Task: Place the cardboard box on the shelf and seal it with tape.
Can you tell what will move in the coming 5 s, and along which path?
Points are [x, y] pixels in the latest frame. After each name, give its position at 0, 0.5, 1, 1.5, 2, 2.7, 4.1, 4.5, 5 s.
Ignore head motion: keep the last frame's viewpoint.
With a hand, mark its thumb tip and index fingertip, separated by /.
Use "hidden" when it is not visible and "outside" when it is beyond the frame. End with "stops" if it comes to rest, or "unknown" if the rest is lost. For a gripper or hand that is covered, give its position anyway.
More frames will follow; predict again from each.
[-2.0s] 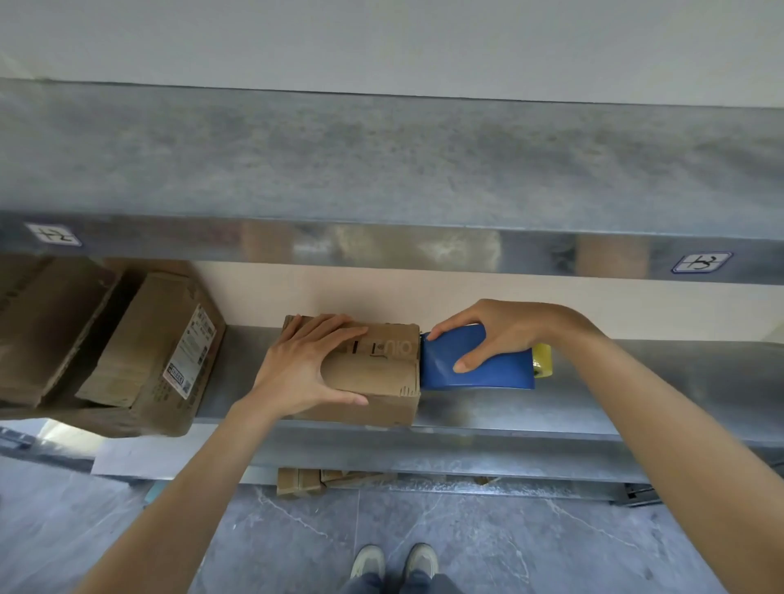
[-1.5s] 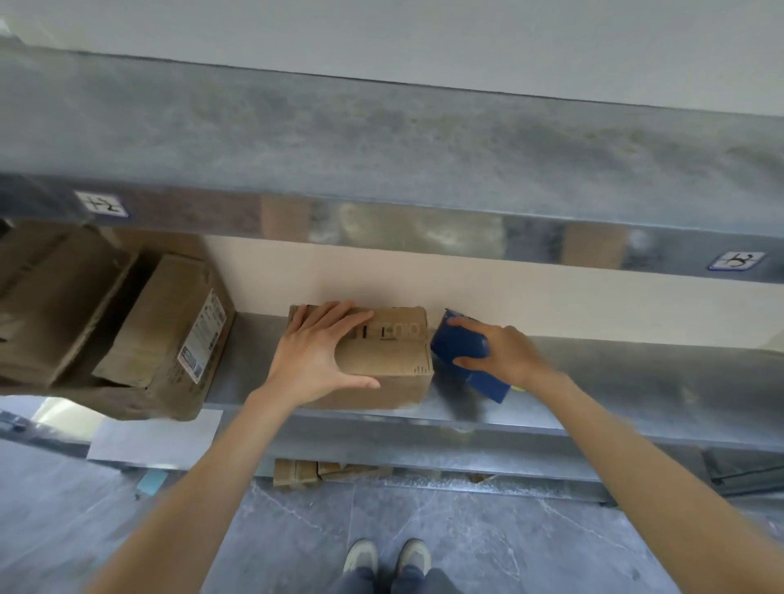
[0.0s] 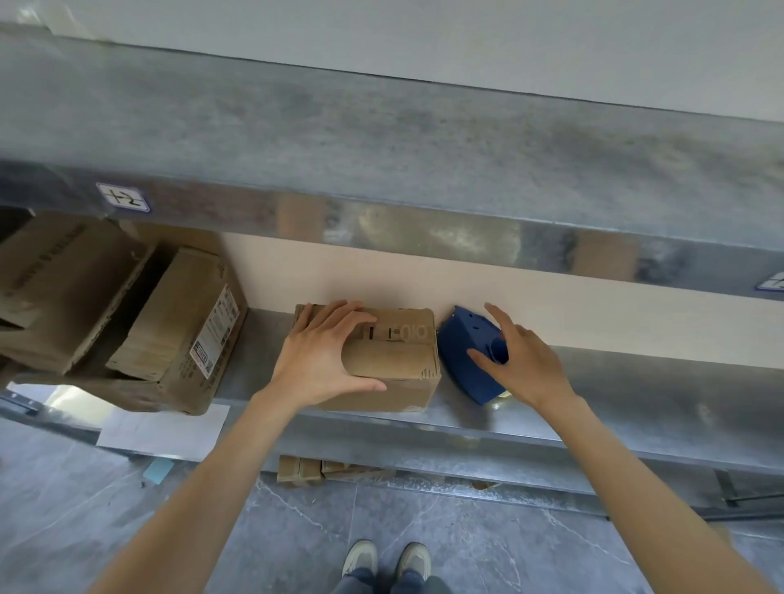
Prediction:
left hand: [386, 384]/[374, 317] [368, 379]/[357, 312] [357, 379]/[346, 307] [356, 357]/[341, 306] [339, 328]/[313, 296] [333, 327]/[309, 291] [319, 353]/[295, 314] [310, 336]/[291, 314] [359, 369]/[323, 337]
right hand: [471, 348]/[488, 303] [391, 322]/[387, 298] [376, 361]/[355, 328] [377, 352]/[365, 312] [376, 325]/[388, 302] [393, 319]/[408, 297] [419, 321]/[407, 308] [415, 346]/[406, 330] [463, 346]/[455, 326]

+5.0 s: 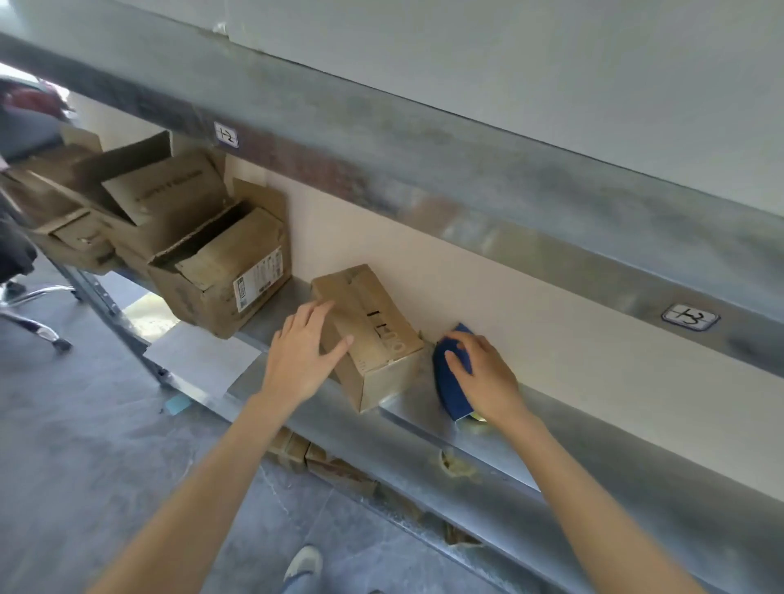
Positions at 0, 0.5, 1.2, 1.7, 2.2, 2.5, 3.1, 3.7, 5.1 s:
small closed cardboard box: [368, 336] [368, 336] [369, 333] [368, 332] [364, 336] [357, 339] [348, 329] stops
blue tape dispenser: [458, 374] [469, 373] [466, 373] [468, 374] [457, 360] [437, 354] [411, 398] [410, 413] [452, 404]
left hand: [351, 334]/[333, 301] [360, 355]/[341, 314] [385, 366]/[359, 322] [370, 375]/[357, 322] [369, 376]/[358, 325] [363, 341]/[363, 314] [347, 367]/[373, 357] [355, 391]/[377, 369] [326, 368]/[353, 358]
right hand: [450, 352]/[450, 335] [451, 389]/[464, 343] [460, 393]/[463, 331] [456, 378]/[464, 331] [450, 350]/[458, 307] [430, 350]/[423, 312] [394, 418]/[378, 362] [394, 434]/[372, 382] [435, 412]/[413, 371]

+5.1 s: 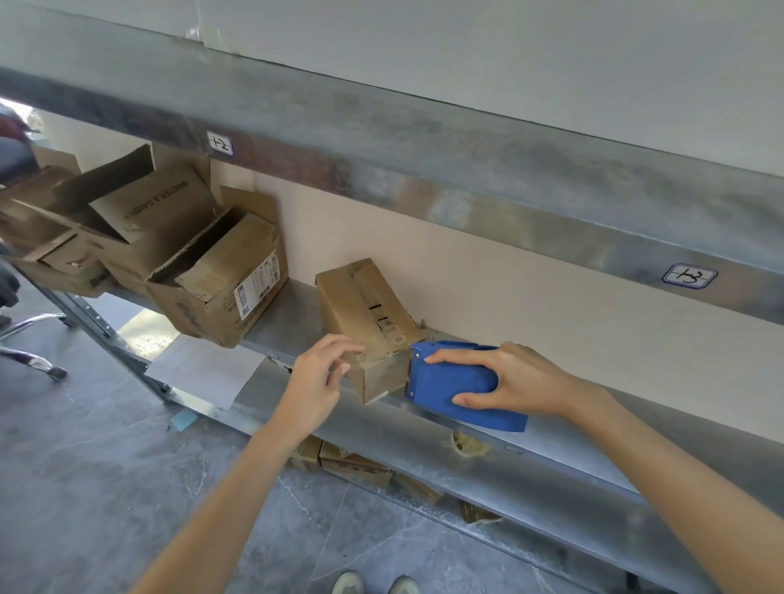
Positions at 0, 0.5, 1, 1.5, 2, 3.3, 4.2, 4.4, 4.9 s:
small closed cardboard box: [369, 328] [369, 328] [362, 320] [360, 319] [356, 316] stops
blue tape dispenser: [466, 385] [460, 379] [458, 380] [454, 381] [454, 375] [447, 360] [461, 359] [458, 358] [449, 355]
left hand: [338, 364]/[364, 351] [349, 365]/[365, 354] [356, 364]/[367, 353] [351, 363]/[362, 345] [358, 368]/[363, 342] [349, 379]/[331, 320] stops
right hand: [451, 393]/[426, 357] [450, 387]/[425, 348] [449, 389]/[424, 348] [446, 388]/[424, 348] [445, 385]/[420, 346] [441, 373]/[413, 339] [453, 364]/[428, 328] [442, 359]/[421, 317] [430, 388]/[409, 338]

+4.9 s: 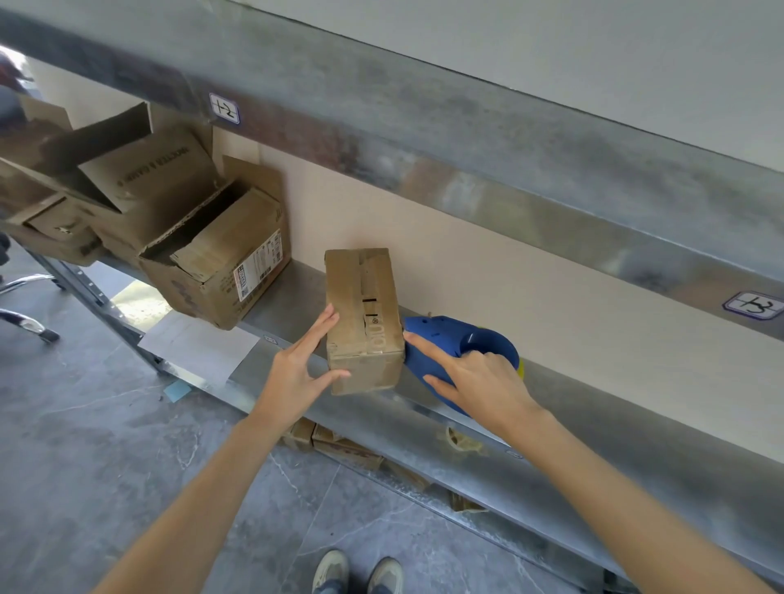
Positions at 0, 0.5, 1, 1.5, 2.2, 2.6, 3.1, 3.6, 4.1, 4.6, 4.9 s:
blue tape dispenser: [459, 359] [456, 351] [466, 349] [464, 351] [482, 348] stops
left hand: [352, 376]/[338, 313] [360, 374]/[338, 313] [363, 373]/[340, 313] [359, 374]/[340, 313] [356, 366]/[348, 320] [358, 349]/[348, 320] [342, 349]/[343, 316] [327, 352]/[345, 317] [330, 345]/[341, 316] [354, 347]/[347, 317] [362, 349]/[348, 312]
right hand: [435, 389]/[417, 336] [442, 356]/[447, 308] [449, 361]/[455, 311] [455, 367]/[464, 313] [392, 357]/[386, 325] [384, 341]/[384, 300] [405, 332]/[395, 302] [425, 341]/[395, 303] [405, 327]/[393, 298] [392, 330]/[391, 296] [385, 336]/[392, 297]

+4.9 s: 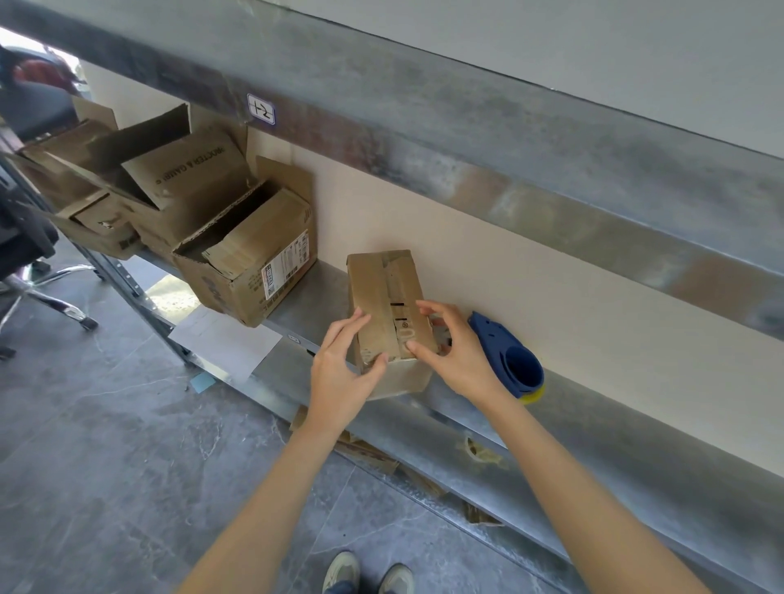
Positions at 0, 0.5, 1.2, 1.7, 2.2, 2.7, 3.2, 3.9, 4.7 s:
small closed cardboard box: [390, 323] [393, 325] [392, 333] [375, 335] [380, 324] [378, 325] [382, 324] [410, 327] [413, 336]
left hand: [386, 354]/[372, 316] [389, 371]/[372, 316] [335, 348]/[326, 317] [338, 337]/[315, 296] [356, 319]/[321, 278] [363, 326]/[324, 279] [352, 298]/[325, 280] [392, 324]/[365, 286] [362, 334]/[342, 312]
right hand: [409, 342]/[417, 302] [410, 362]/[417, 313] [382, 367]/[393, 349] [406, 324]/[415, 290] [402, 345]/[419, 293] [402, 343]/[419, 293] [419, 375]/[423, 319] [427, 359]/[434, 313] [482, 376]/[489, 328]

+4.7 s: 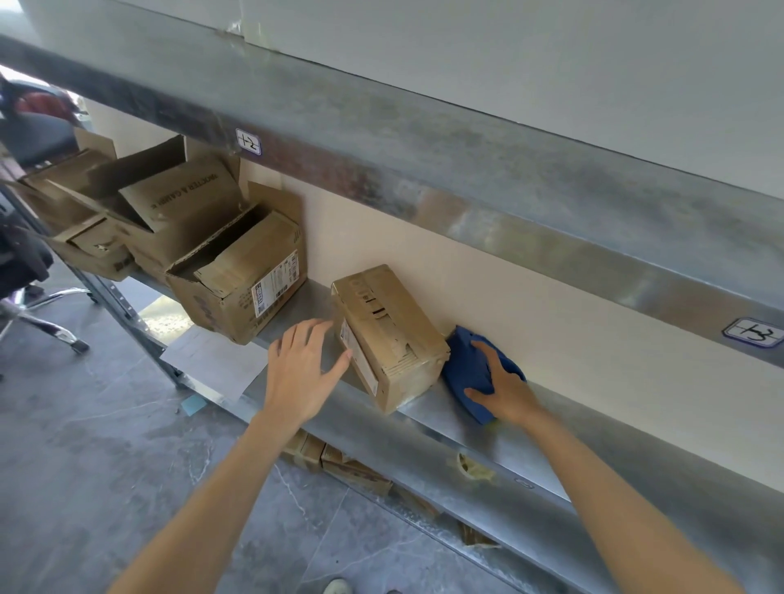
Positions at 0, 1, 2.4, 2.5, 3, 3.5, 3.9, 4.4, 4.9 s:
blue tape dispenser: [480, 374] [495, 352] [439, 422] [440, 422] [447, 427] [515, 438] [532, 440] [534, 437] [529, 430]
left hand: [347, 348]/[329, 328] [377, 352]/[363, 324] [380, 366]/[407, 363] [380, 368]/[400, 366] [379, 369]/[395, 373] [341, 359]/[343, 360] [368, 375]/[372, 362] [378, 371]/[389, 350] [378, 373]/[388, 359]
right hand: [467, 388]/[473, 342] [483, 362]/[493, 312] [429, 441]/[410, 383] [430, 442]/[414, 382] [435, 439]/[414, 386] [498, 448]/[476, 396] [513, 447]/[492, 397] [520, 446]/[501, 399] [517, 440]/[500, 392]

